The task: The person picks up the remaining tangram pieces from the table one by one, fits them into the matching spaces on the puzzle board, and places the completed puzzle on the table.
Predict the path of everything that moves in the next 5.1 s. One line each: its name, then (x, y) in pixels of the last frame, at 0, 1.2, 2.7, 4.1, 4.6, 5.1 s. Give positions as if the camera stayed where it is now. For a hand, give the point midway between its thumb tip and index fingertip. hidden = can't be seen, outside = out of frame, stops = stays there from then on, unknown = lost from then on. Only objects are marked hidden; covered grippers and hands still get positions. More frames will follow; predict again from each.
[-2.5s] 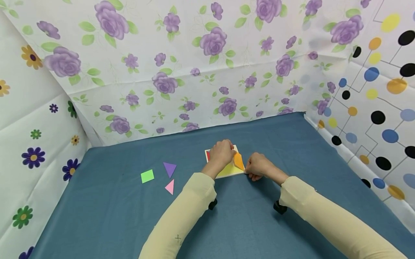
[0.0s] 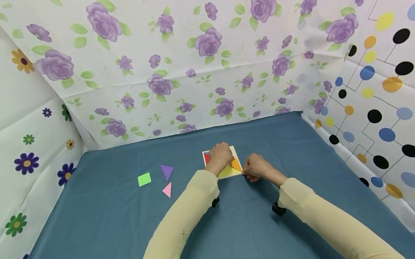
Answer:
left hand: (228, 156) (229, 157) (222, 151) (191, 167) (172, 167) (155, 168)

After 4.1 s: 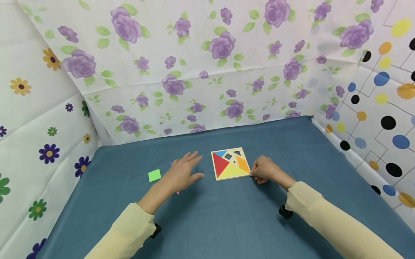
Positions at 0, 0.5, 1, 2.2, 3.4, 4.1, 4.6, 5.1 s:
left hand: (200, 165) (182, 164) (165, 165) (158, 169) stops

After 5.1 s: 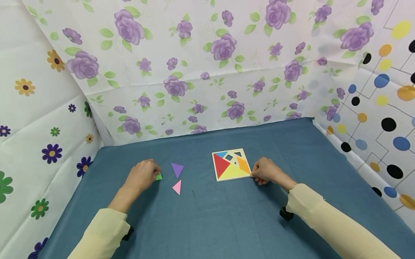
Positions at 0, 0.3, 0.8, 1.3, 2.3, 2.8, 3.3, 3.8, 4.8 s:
green square tangram piece: (158, 176) (158, 176) (158, 173) (168, 169) (193, 163) (204, 158) (211, 157) (219, 157) (226, 155)
left hand: (158, 171) (158, 171) (158, 169) (167, 164) (189, 158) (200, 155) (209, 153) (215, 152) (222, 149)

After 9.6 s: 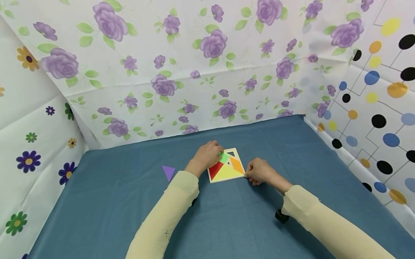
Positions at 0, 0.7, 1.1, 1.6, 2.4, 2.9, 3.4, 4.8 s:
left hand: (220, 154) (219, 154) (218, 154) (217, 155) (200, 160) (189, 168) (177, 175) (166, 189)

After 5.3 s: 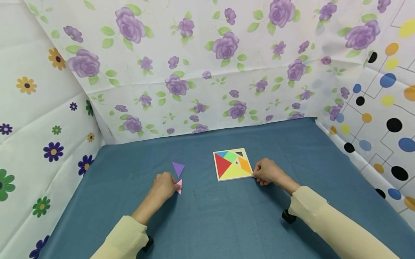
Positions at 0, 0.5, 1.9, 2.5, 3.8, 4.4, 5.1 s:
pink triangle tangram piece: (179, 187) (179, 187) (195, 179) (214, 173) (228, 164) (235, 163) (236, 162)
left hand: (177, 185) (176, 186) (192, 177) (211, 169) (225, 160) (232, 158) (232, 158)

